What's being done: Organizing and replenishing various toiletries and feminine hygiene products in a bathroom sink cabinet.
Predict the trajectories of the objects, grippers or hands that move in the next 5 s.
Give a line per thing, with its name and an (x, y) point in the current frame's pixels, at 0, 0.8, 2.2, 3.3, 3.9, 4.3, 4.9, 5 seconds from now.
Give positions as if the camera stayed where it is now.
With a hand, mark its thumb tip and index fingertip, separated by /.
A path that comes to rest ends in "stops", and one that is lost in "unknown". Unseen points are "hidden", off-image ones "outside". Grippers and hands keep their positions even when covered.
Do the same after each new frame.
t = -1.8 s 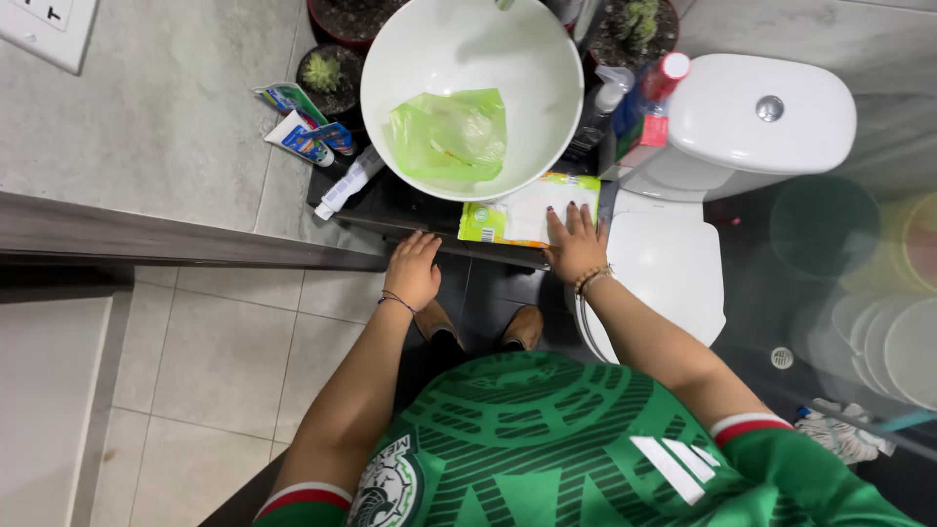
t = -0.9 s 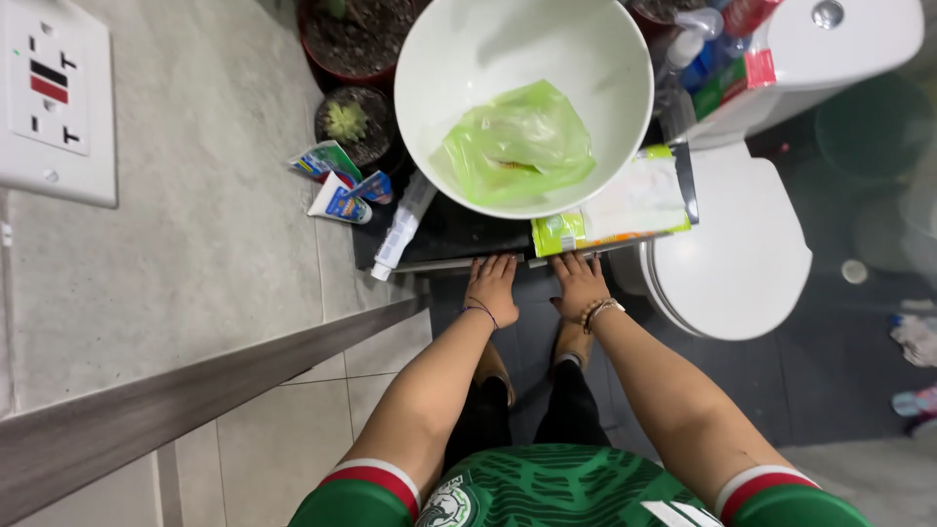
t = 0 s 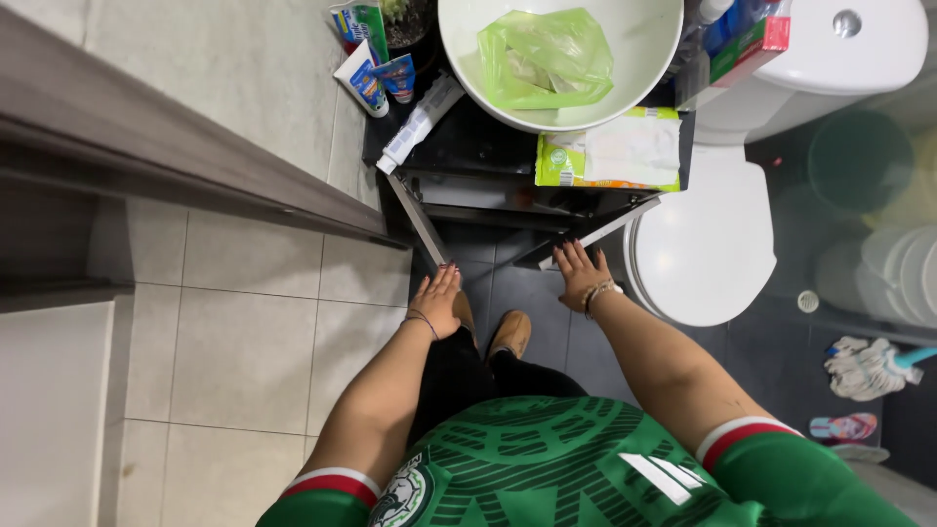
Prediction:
gray wood cabinet door (left-hinged): (419, 224) (409, 242) (380, 224) stops
gray wood cabinet door (right-hinged): (589, 239) (589, 262) (623, 274) (587, 300) stops
amber spray bottle with black trigger: hidden hidden (581, 231) hidden hidden hidden (523, 260) (510, 285)
left hand: (454, 319)/(457, 269) (423, 325)/(415, 277) (471, 305)/(457, 251) (429, 284)/(447, 232) (437, 271)/(467, 227) (469, 256)/(488, 216) (446, 286)/(469, 252) (440, 298)/(465, 267)
right hand: (560, 299)/(557, 248) (595, 336)/(579, 292) (610, 336)/(637, 288) (527, 304)/(564, 288) (489, 263)/(507, 253) (526, 219)/(537, 213) (516, 282)/(534, 260) (501, 312)/(520, 287)

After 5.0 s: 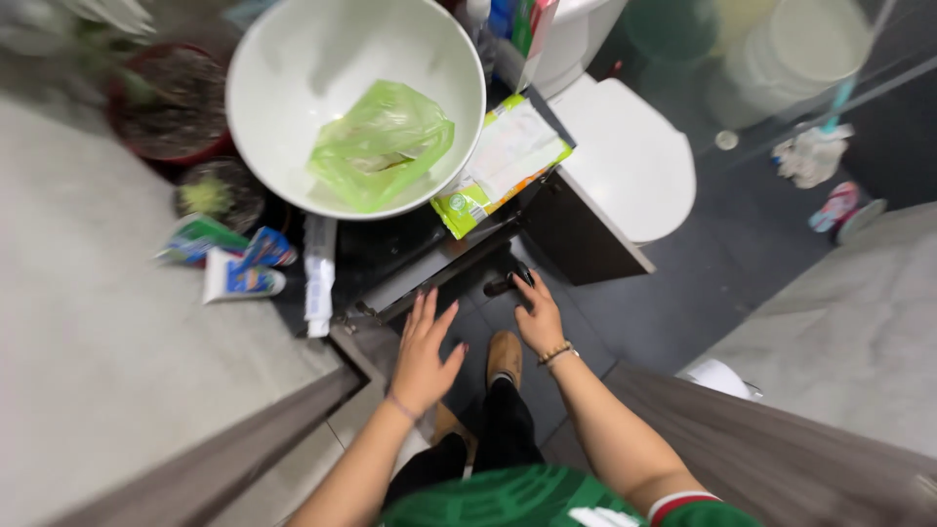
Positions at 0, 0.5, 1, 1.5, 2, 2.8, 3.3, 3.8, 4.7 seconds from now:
amber spray bottle with black trigger: (507, 281) (479, 292) (520, 241) (715, 43) (658, 53) (628, 99) (623, 93) stops
left hand: (463, 347)/(456, 303) (442, 347)/(438, 301) (482, 305)/(490, 254) (691, 58)/outside (684, 2)/outside (651, 47)/outside (641, 74)/(626, 15) (507, 239)/(495, 167) (503, 263)/(510, 228)
right hand: (521, 308)/(514, 274) (523, 338)/(511, 309) (590, 268)/(638, 176) outside (684, 12)/(684, 12) (650, 76)/(663, 53) (639, 75)/(659, 29) (589, 178)/(625, 131) (502, 242)/(514, 224)

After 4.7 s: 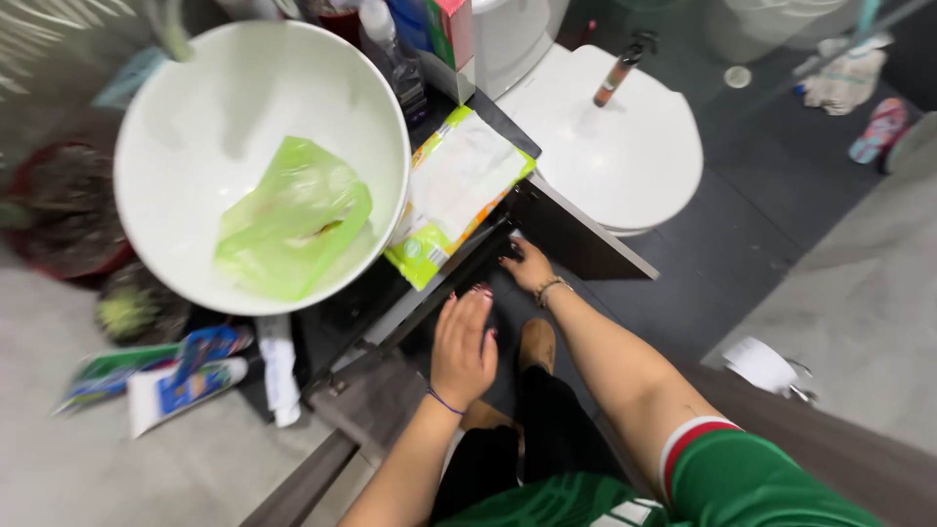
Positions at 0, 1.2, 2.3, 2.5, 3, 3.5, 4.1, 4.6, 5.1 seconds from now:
purple hand soap pump bottle: hidden (531, 270) outside (459, 465) (664, 181) (714, 34) (652, 42) (644, 54) (644, 54)
left hand: (489, 329)/(487, 296) (470, 354)/(491, 331) outside/(365, 466) (381, 452)/(436, 387) (624, 136)/(623, 101) (643, 47)/outside (634, 64)/(616, 30) (621, 83)/(614, 78) (462, 303)/(453, 297)
right hand: (500, 261)/(510, 236) (537, 274)/(540, 253) outside/(407, 516) (480, 526)/(477, 441) (704, 164)/(677, 124) (700, 51)/(736, 20) (642, 70)/(685, 21) (677, 87)/(692, 24) (585, 156)/(570, 127)

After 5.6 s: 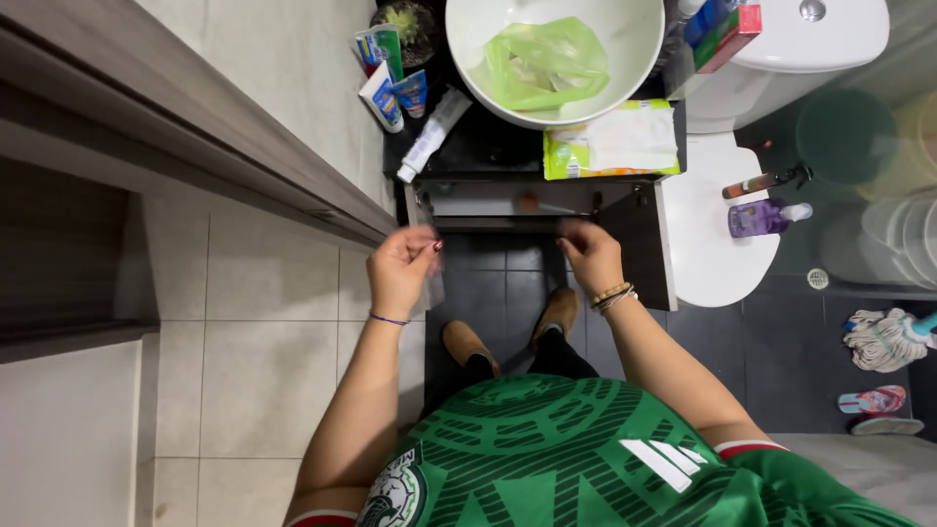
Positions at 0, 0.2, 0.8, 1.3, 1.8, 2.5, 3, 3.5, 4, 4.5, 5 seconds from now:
peach-shaped container: (527, 202) (527, 202) hidden hidden (529, 227) (655, 246) (800, 100) (767, 44) (779, 47) stops
left hand: (435, 244)/(433, 235) (459, 250)/(453, 232) (486, 238)/(479, 216) (484, 248)/(479, 228) (506, 229)/(506, 207) (582, 230)/(597, 198) (751, 53)/outside (770, 12)/outside (751, 29)/outside (661, 117)/(689, 60) (493, 254)/(487, 214)
right hand: (559, 239)/(565, 227) (541, 263)/(552, 235) (508, 229)/(511, 209) (505, 208)/(509, 206) (521, 244)/(536, 217) (627, 264)/(691, 231) (777, 104)/(838, 76) (761, 49)/(787, 29) (739, 65)/(810, 33) (701, 167)/(769, 139) (646, 254)/(719, 219)

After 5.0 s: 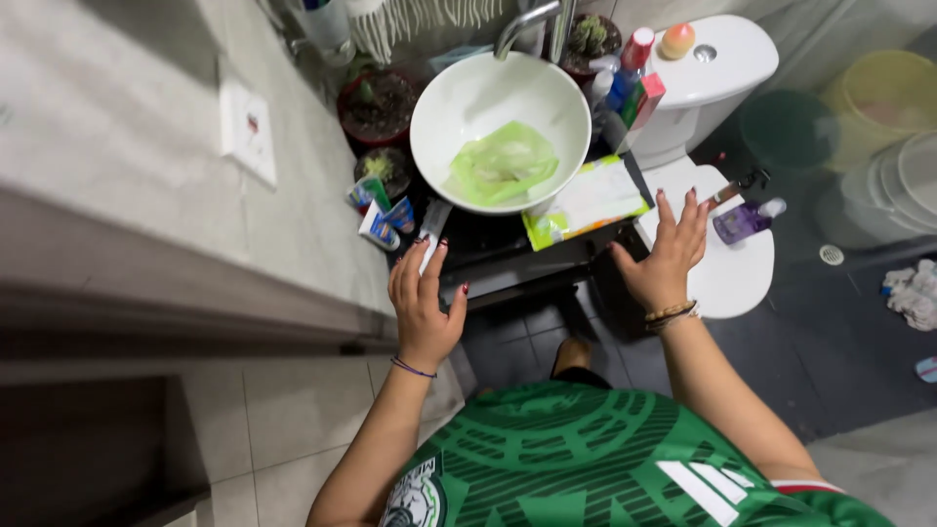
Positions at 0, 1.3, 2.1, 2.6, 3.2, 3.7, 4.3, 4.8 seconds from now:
clear blue bottle with white cap: hidden hidden hidden (447, 308) (447, 308) (446, 309) (464, 316) (558, 337)
left hand: (463, 285)/(442, 246) (496, 322)/(478, 286) (496, 278)/(483, 267) (506, 292)/(493, 280) (496, 368)/(475, 356) (493, 368)/(470, 359) (496, 361)/(472, 351) (558, 366)/(539, 342)
right hand: (613, 249)/(661, 194) (582, 310)/(611, 255) (543, 275)/(560, 259) (549, 306)/(565, 287) (524, 359)/(516, 333) (458, 317)/(459, 292) (468, 312)/(470, 296) (572, 377)/(576, 346)

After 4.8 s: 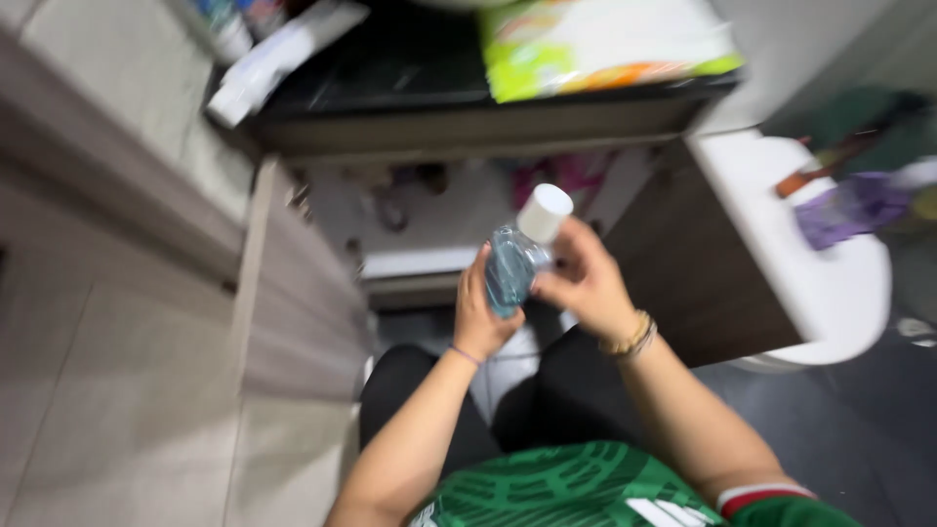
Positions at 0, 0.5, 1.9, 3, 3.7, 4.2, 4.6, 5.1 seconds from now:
clear blue bottle with white cap: (520, 256) (903, 263) (790, 199) stops
translucent pinkish-brown bottle: (387, 205) (387, 205) (387, 205) (345, 209) (445, 274) (655, 213) outside (809, 238)
left hand: (515, 306)/(482, 247) (674, 299)/(662, 206) (505, 236)/(483, 187) (390, 275)/(348, 253) (460, 294)/(435, 262) (646, 252)/(643, 145) (786, 227)/(812, 161) (786, 207)/(804, 181)
right hand: (536, 285)/(547, 222) (853, 289)/(910, 250) (863, 212)/outside (345, 212)/(344, 195) (455, 267)/(456, 254) (644, 237)/(659, 208) outside (804, 239)/(826, 239)

